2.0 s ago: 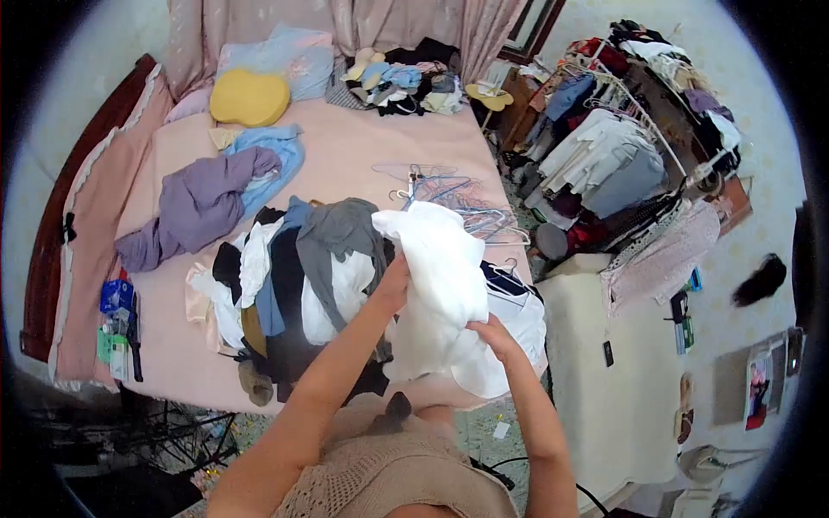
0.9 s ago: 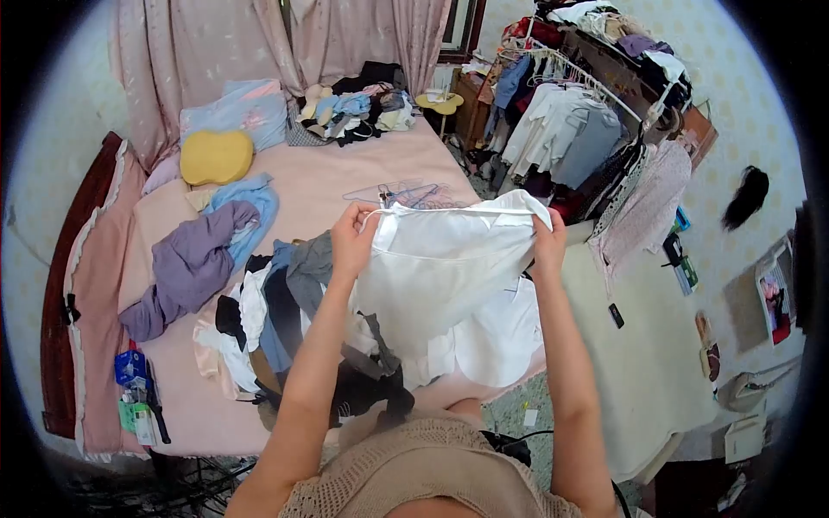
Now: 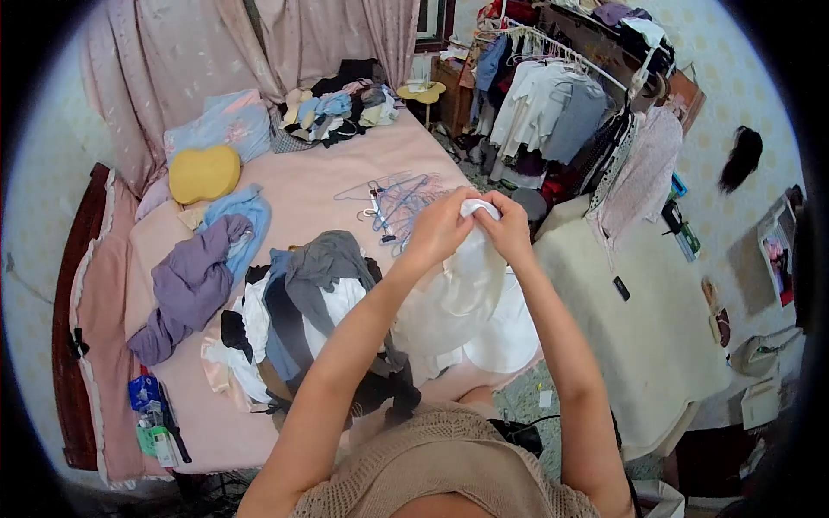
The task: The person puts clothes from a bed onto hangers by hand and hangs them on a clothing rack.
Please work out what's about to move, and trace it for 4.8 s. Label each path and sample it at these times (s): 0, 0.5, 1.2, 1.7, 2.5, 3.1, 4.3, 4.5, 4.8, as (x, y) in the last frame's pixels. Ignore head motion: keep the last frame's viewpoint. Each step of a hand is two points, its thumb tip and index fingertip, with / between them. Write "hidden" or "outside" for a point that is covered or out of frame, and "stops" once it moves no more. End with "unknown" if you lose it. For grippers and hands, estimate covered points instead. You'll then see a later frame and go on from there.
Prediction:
sheer white blouse: (453, 287) (430, 255) (405, 284) (413, 304) (426, 283) (422, 273) (431, 290) stops
left hand: (478, 220)/(475, 200) (346, 172)/(350, 164) (350, 232)/(350, 237) (359, 278)/(365, 274) (379, 276)/(383, 275) (384, 263)/(389, 269) (384, 287)/(388, 288) (384, 289)/(388, 291) (382, 293)/(387, 295)
right hand: (477, 212)/(479, 203) (495, 247)/(499, 227) (493, 254)/(484, 245) (463, 271)/(460, 275) (441, 225)/(442, 220) (437, 220)/(437, 218) (452, 213)/(452, 212) (445, 223)/(444, 223) (440, 228)/(440, 228)

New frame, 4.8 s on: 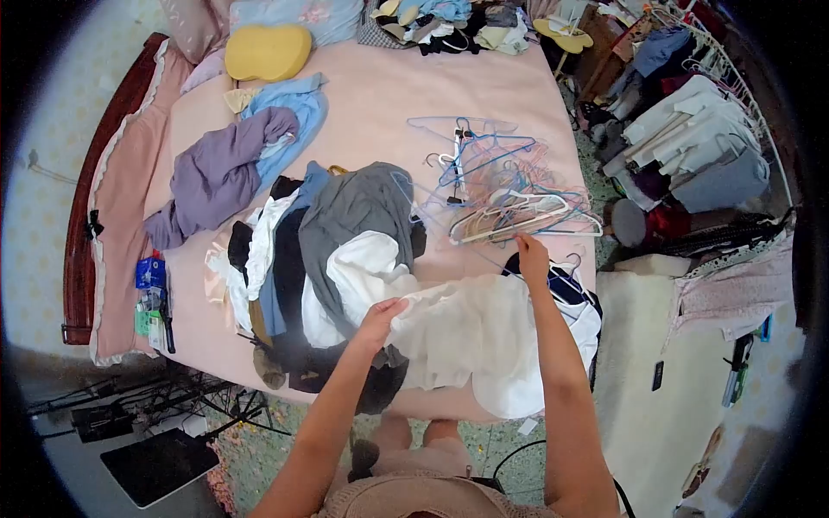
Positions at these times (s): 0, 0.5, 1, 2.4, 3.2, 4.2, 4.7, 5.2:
sheer white blouse: (460, 330) (463, 320) (456, 326) (374, 496) (390, 474) (405, 513) (410, 515) (481, 465)
blue wire hanger: (490, 251) (493, 256) (491, 276) (539, 368) (497, 320) (519, 340) (556, 330) (589, 422)
left hand: (403, 301)/(409, 302) (421, 281)/(422, 278) (402, 296)/(393, 295) (445, 388)/(447, 371) (384, 373)/(386, 356) (410, 370)/(415, 364) (386, 323)/(399, 306) (453, 393)/(462, 370)
right hand: (518, 238)/(518, 235) (520, 238)/(518, 232) (533, 249)/(531, 243) (407, 417)/(420, 400) (551, 415)/(571, 395) (568, 426)/(584, 420) (615, 451)/(617, 445) (615, 480)/(610, 480)

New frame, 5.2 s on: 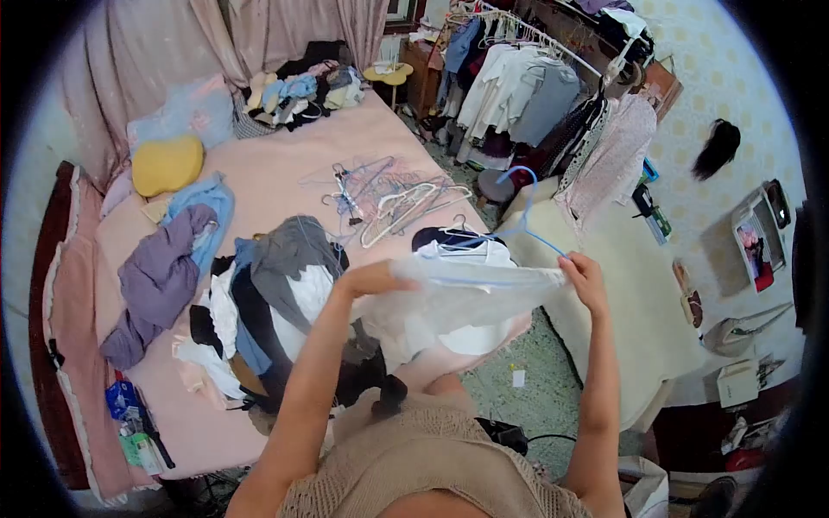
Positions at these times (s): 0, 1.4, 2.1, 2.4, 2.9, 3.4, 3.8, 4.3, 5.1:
gray buttoned cardigan: (291, 256) (291, 256) (291, 256) (286, 263) (286, 260) (304, 270) (298, 305) (352, 251) (343, 262)
blue wire hanger: (512, 249) (458, 244) stops
blue wire hanger: hidden (323, 248) (323, 248) (322, 251) (345, 251) (349, 245) stops
left hand: (413, 287)/(412, 280) (426, 275)/(421, 276) (302, 306)/(282, 302) (284, 313)/(265, 313) (267, 289)/(265, 291) (307, 319)/(304, 322) (271, 305)/(263, 296) (255, 257)/(263, 242) (327, 213)/(333, 196)
right hand: (562, 261)/(564, 271) (490, 249)/(492, 249) (425, 284)/(424, 281) (334, 284)/(337, 288) (390, 265)/(390, 269) (302, 268)/(303, 271) (279, 304)/(275, 308) (419, 169)/(398, 173) (372, 224)/(374, 198)

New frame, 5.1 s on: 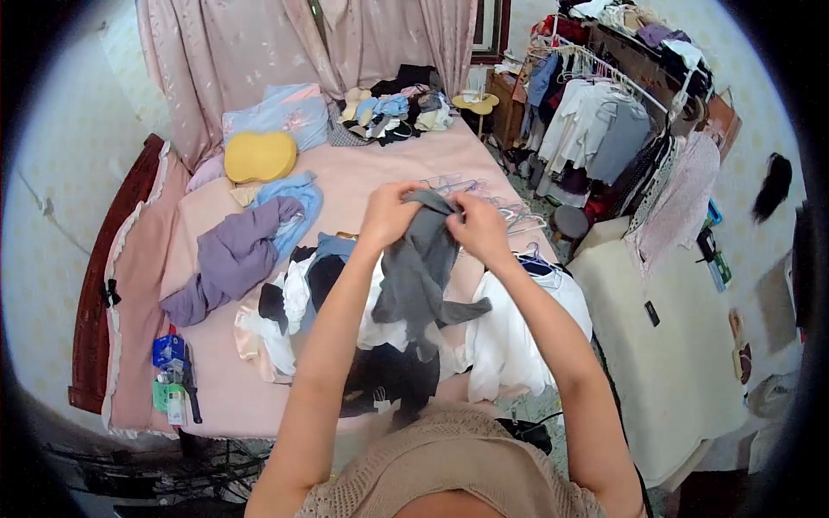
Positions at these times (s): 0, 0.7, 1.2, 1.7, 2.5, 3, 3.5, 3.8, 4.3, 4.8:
gray buttoned cardigan: (421, 259) (415, 271) (392, 334) (402, 343) (399, 340) (395, 328) (401, 314) (416, 291) (419, 276) (421, 273)
blue wire hanger: (427, 255) (427, 255) (427, 255) (436, 268) (410, 275) (422, 252) (442, 256) (431, 254) (428, 235) (421, 226)
left hand: (415, 203)/(422, 191) (378, 254)/(379, 249) (369, 278)/(375, 289) (372, 303)/(374, 310) (370, 299)/(376, 306) (363, 281)/(366, 276) (387, 269)/(392, 260) (409, 250)/(407, 248) (424, 228)/(423, 228) (389, 228)/(382, 233)
right hand: (452, 219)/(456, 198) (436, 233)/(435, 242) (423, 304)/(424, 303) (441, 296)/(451, 295) (415, 273)/(405, 275) (470, 259)/(472, 267) (496, 261)/(511, 262) (491, 240)/(498, 225) (419, 298)/(420, 280) (497, 260)/(510, 253)

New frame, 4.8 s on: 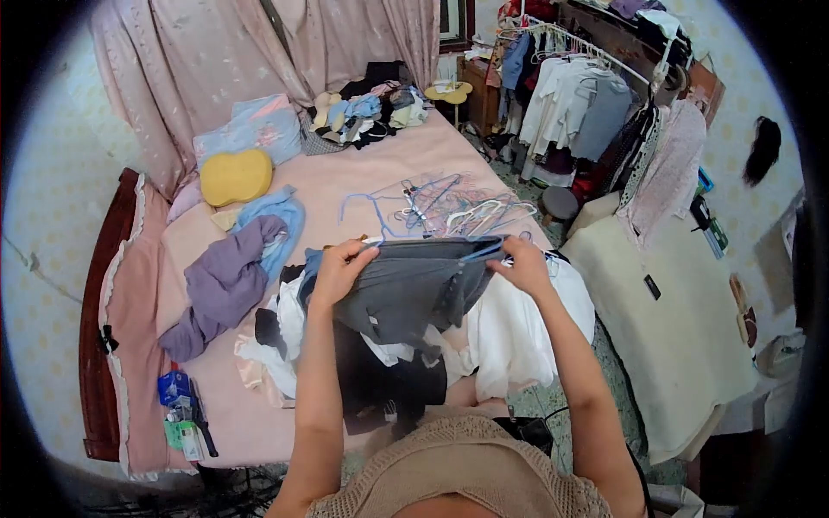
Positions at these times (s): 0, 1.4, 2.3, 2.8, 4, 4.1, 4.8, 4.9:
gray buttoned cardigan: (414, 285) (430, 254) (514, 282) (554, 336) (561, 313) (560, 314) (556, 314) (553, 315)
blue wire hanger: (408, 240) (472, 199) (522, 230) (596, 284) (595, 270) (594, 273) (587, 276) (584, 276)
left hand: (375, 251)/(368, 256) (324, 236)/(326, 242) (458, 239)/(454, 235) (508, 322)/(497, 325) (519, 299)/(515, 304) (520, 300)/(516, 304) (518, 300)/(515, 303) (512, 301)/(509, 304)
right hand: (492, 265)/(505, 256) (526, 204)/(532, 207) (569, 252)/(579, 256) (625, 311)/(626, 323) (600, 300)/(603, 305) (598, 301)/(603, 306) (594, 305)/(598, 310) (592, 305)/(597, 310)

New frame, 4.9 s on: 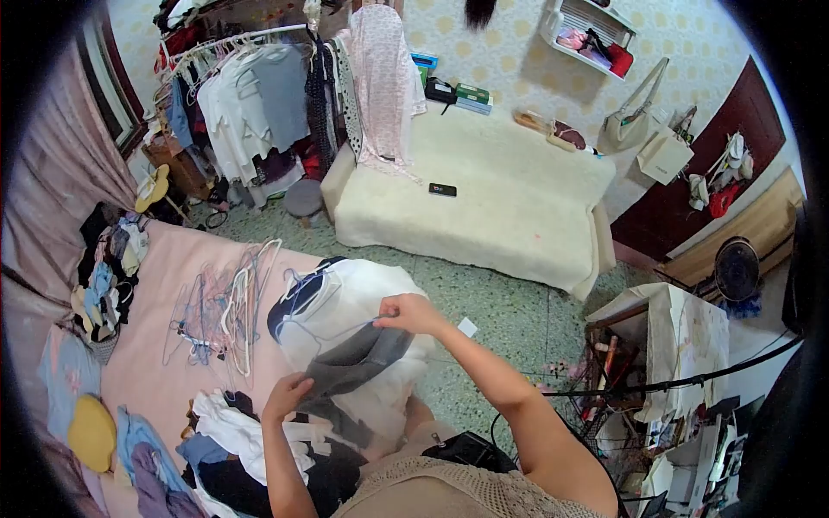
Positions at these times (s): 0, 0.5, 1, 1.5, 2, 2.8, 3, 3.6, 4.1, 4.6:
sheer white blouse: (363, 298) (363, 298) (363, 298) (363, 298) (363, 298) (363, 298) (363, 298) (363, 312) (377, 310) (487, 354)
gray buttoned cardigan: (352, 363) (356, 379) (372, 388) (375, 395) (347, 347) (348, 324) (346, 321) (349, 328) (356, 329) (378, 350)
blue wire hanger: (330, 338) (342, 357) (359, 362) (365, 359) (320, 306) (318, 284) (314, 281) (315, 292) (335, 302) (366, 326)
white and navy tops on hangers: (295, 300) (295, 300) (295, 300) (295, 300) (295, 300) (295, 300) (295, 300) (327, 290) (352, 289) (387, 307)
left hand: (311, 383)/(313, 384) (320, 402)/(322, 405) (332, 406)/(336, 406) (341, 409)/(341, 417) (308, 348)/(307, 348) (307, 289)/(294, 287) (305, 280)/(292, 278) (302, 289)/(297, 297) (315, 293)/(318, 304) (339, 304)/(346, 308)
right hand: (376, 324)/(388, 318) (389, 347)/(400, 340) (406, 355)/(416, 348) (416, 350)/(428, 345) (352, 293)/(357, 290) (341, 275)/(342, 272) (336, 276)/(337, 271) (339, 286)/(339, 282) (358, 300)/(360, 294) (398, 326)/(401, 318)

